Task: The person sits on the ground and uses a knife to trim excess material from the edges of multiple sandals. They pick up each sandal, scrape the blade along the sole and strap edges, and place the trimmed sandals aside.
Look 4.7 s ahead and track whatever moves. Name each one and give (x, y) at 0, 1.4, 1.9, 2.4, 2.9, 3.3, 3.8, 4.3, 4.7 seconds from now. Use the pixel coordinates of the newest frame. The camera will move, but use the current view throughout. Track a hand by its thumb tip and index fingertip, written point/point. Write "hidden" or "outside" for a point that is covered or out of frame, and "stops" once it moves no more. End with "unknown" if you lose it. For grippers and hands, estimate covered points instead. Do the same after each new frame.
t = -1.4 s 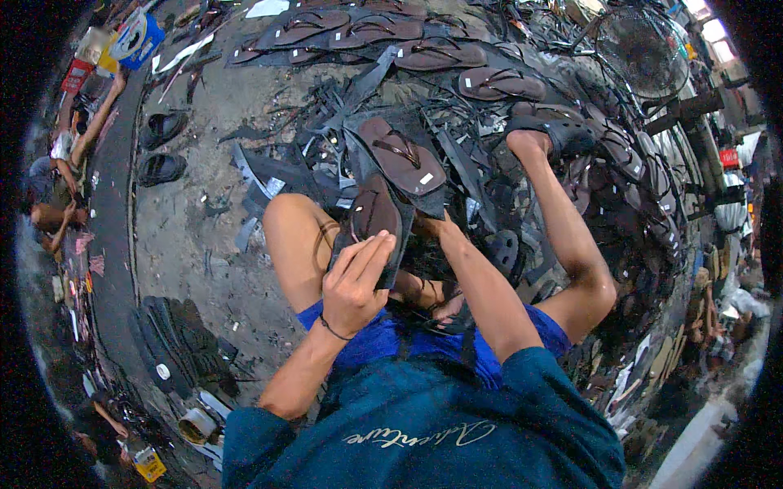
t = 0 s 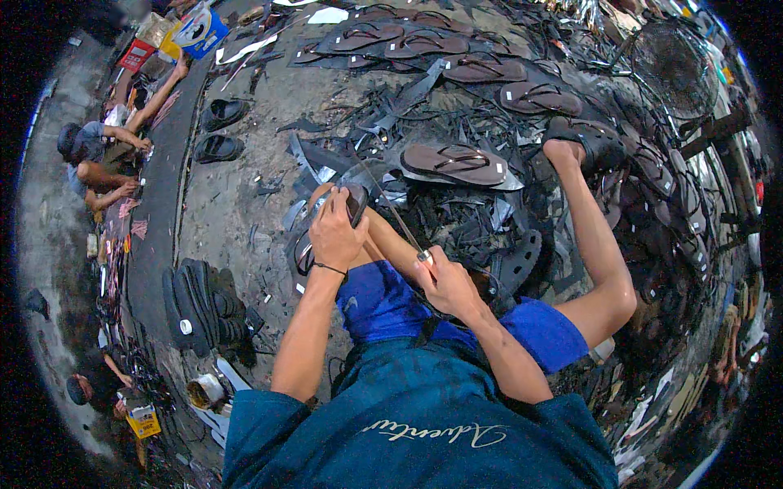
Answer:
long knife with orange handle: (401, 222) (469, 224) (525, 179) (472, 270) (422, 280) (425, 306) (404, 273) (418, 234) (431, 195)
brown flip-flop sandal: (325, 232) (419, 194) (413, 177) (420, 216) (389, 248) (387, 252) (386, 250) (384, 258) (402, 297)
left hand: (363, 218)/(344, 190) (437, 228)/(426, 207) (450, 196)/(448, 188) (427, 212)/(442, 207) (395, 258)/(415, 252) (383, 259)/(404, 254) (378, 259)/(402, 266) (376, 278)/(396, 288) (392, 259)/(395, 233)
right hand: (419, 265)/(431, 260) (461, 243)/(470, 224) (486, 257)/(499, 243) (491, 342)/(509, 325) (458, 332)/(462, 313) (468, 361)/(472, 341) (443, 315)/(442, 297) (425, 209)/(426, 202) (432, 285)/(444, 261)

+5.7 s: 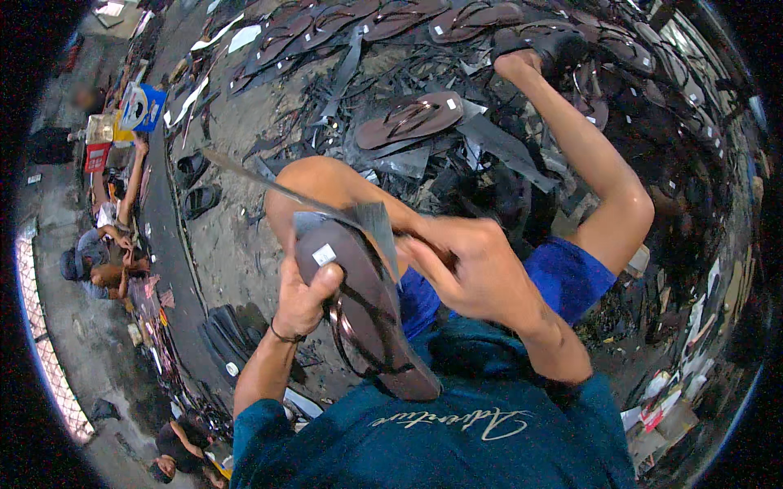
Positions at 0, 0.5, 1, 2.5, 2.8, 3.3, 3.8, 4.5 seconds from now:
long knife with orange handle: (336, 214) (404, 327) (371, 330) (401, 263) (390, 260) (354, 180) (389, 213) (388, 284)
brown flip-flop sandal: (363, 308) (352, 351) (383, 364) (360, 256) (359, 260) (370, 275) (353, 292) (377, 338)
left hand: (335, 267)/(320, 217) (353, 351)/(358, 294) (400, 386)/(409, 341) (359, 265)/(375, 246) (357, 271)/(374, 255) (375, 300)/(375, 276) (303, 223)/(324, 209) (387, 298)/(388, 270)
right hand: (411, 247)/(401, 219) (500, 345)/(493, 318) (469, 350)/(456, 320) (447, 308)/(449, 285) (454, 308)/(453, 285) (390, 217)/(389, 198) (454, 280)/(455, 248) (479, 313)/(473, 280)

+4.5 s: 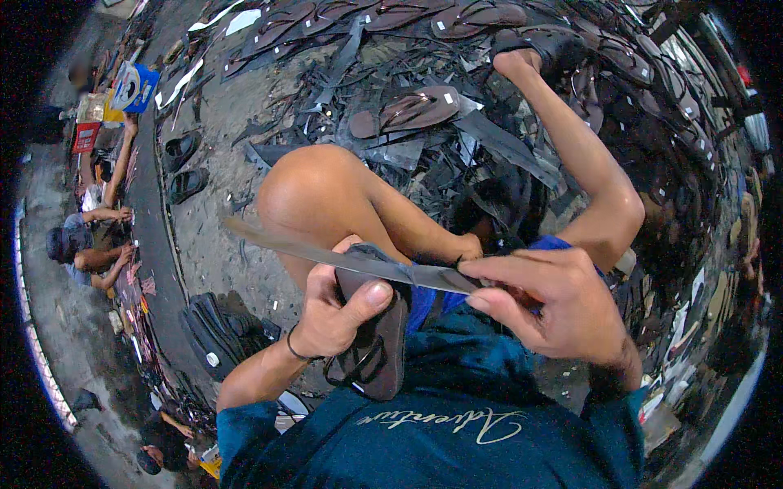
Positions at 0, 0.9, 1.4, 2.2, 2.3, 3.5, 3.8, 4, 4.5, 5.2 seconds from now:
long knife with orange handle: (385, 270) (397, 132) (450, 224) (407, 213) (440, 184) (534, 26) (439, 124) (579, 141) (558, 113) (467, 203)
brown flip-flop sandal: (371, 328) (374, 158) (375, 195) (379, 243) (380, 227) hidden hidden hidden hidden hidden
brown flip-flop sandal: (405, 112) (405, 112) (405, 112) (405, 112) (405, 112) (338, 64) (339, 109) (302, 113) (420, 223) (413, 236)
left hand: (383, 285)/(384, 257) (357, 163)/(391, 135) (381, 187)/(397, 180) (389, 247)/(405, 237) (411, 249)/(411, 237) (290, 114)/(298, 92) (295, 98)/(304, 94) (290, 130)/(295, 128) (347, 213)/(327, 178) (411, 266)/(399, 237)
right hand: (478, 304)/(473, 269) (470, 229)/(487, 192) (498, 293)/(508, 270) (440, 267)/(445, 247) (443, 251)/(444, 239) (472, 113)/(487, 99) (440, 221)/(444, 194) (534, 184)/(537, 175) (472, 178)/(473, 167) (455, 287)/(468, 273)

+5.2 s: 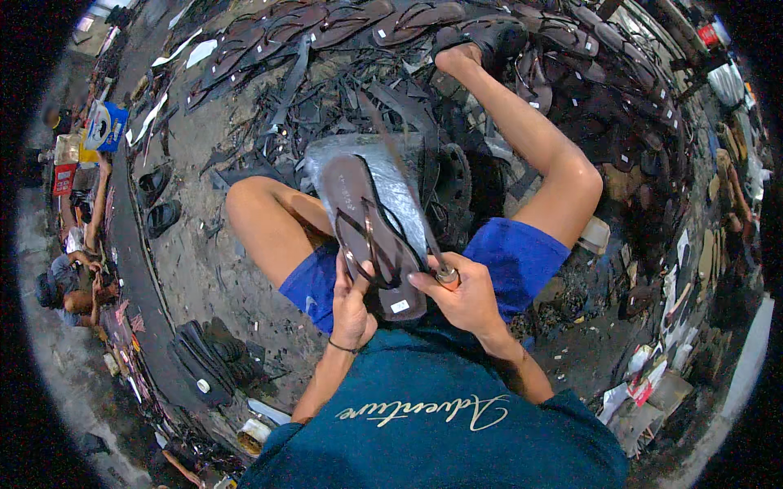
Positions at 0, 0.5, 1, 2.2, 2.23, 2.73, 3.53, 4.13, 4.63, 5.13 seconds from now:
long knife with orange handle: (414, 196) (428, 165) (384, 262) (296, 206) (296, 198) (356, 83) (337, 274) (294, 262) (356, 147) (398, 156)
brown flip-flop sandal: (373, 238) (315, 192) (326, 226) (307, 250) (306, 247) (353, 241) (301, 319) (299, 328) (317, 202) (336, 216)
left hand: (367, 265)/(355, 239) (310, 192)/(328, 183) (321, 237)/(338, 228) (298, 258)/(326, 258) (298, 258)/(326, 256) (325, 265)/(323, 223) (270, 263)/(277, 241) (324, 286)/(319, 242) (321, 190)/(349, 173) (373, 222)/(379, 202)
right hand: (413, 278)/(426, 264) (472, 254)/(477, 225) (432, 310)/(435, 284) (351, 241)/(354, 227) (346, 235)/(350, 224) (334, 169)/(350, 171) (419, 306)/(418, 279) (380, 272)/(359, 218) (410, 225)/(433, 171) (410, 217)/(412, 215)

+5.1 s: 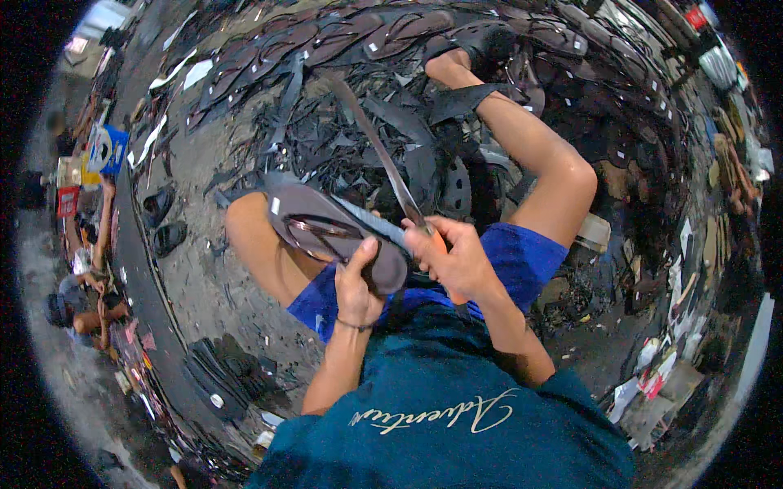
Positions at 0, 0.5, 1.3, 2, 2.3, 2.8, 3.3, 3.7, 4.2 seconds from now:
long knife with orange handle: (391, 174) (418, 199) (350, 257) (354, 179) (312, 191) (318, 289) (295, 247) (353, 323) (490, 148)
brown flip-flop sandal: (336, 235) (322, 199) (327, 248) (336, 273) (317, 279) (319, 325) (306, 318) (332, 354) (292, 306)
left hand: (372, 238)/(377, 218) (316, 181)/(343, 179) (332, 256)/(353, 247) (369, 307)/(370, 292) (260, 225)/(273, 218) (256, 268)/(272, 258) (299, 291)/(297, 264) (336, 339)/(337, 317) (277, 261)/(285, 248)
right hand: (407, 232)/(409, 229) (475, 268)/(480, 241) (410, 296)/(412, 275) (359, 218)/(367, 223) (385, 258)/(379, 228) (395, 312)/(389, 284) (389, 290)/(379, 262) (449, 344)/(442, 310) (496, 219)/(464, 218)

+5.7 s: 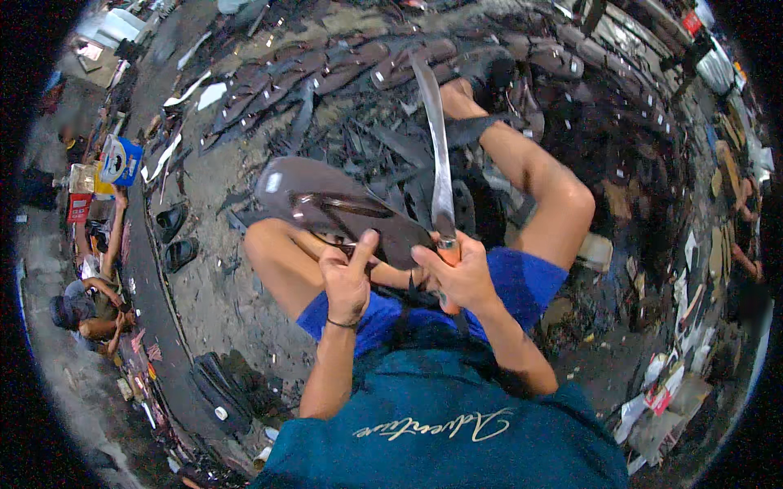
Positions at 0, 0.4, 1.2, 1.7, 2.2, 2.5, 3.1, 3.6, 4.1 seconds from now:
long knife with orange handle: (442, 183) (590, 209) (459, 117) (425, 92) (416, 27) outside (609, 150) (428, 239) (371, 270)
brown flip-flop sandal: (343, 214) (635, 82) hidden hidden hidden hidden hidden hidden hidden
long rubber sheet with attached sandals: (406, 64) (406, 64) (371, 77) (393, 58) (265, 45) (256, 96) (422, 71) (368, 129) (365, 156)
left hand: (375, 232)/(362, 232) (403, 180)/(397, 162) (289, 93)/(289, 108) (254, 62)/(263, 65) (94, 295)/(95, 293) (168, 318)/(173, 285) (459, 121)/(455, 99) (330, 279)/(362, 257) (336, 293)/(360, 321)
right hand: (416, 251)/(422, 241) (595, 194)/(571, 183) (432, 145)/(436, 147) (409, 97)/(408, 109) (365, 35)/(372, 45) outside (585, 190)/(577, 169) (444, 303)/(445, 287) (420, 333)/(428, 312)

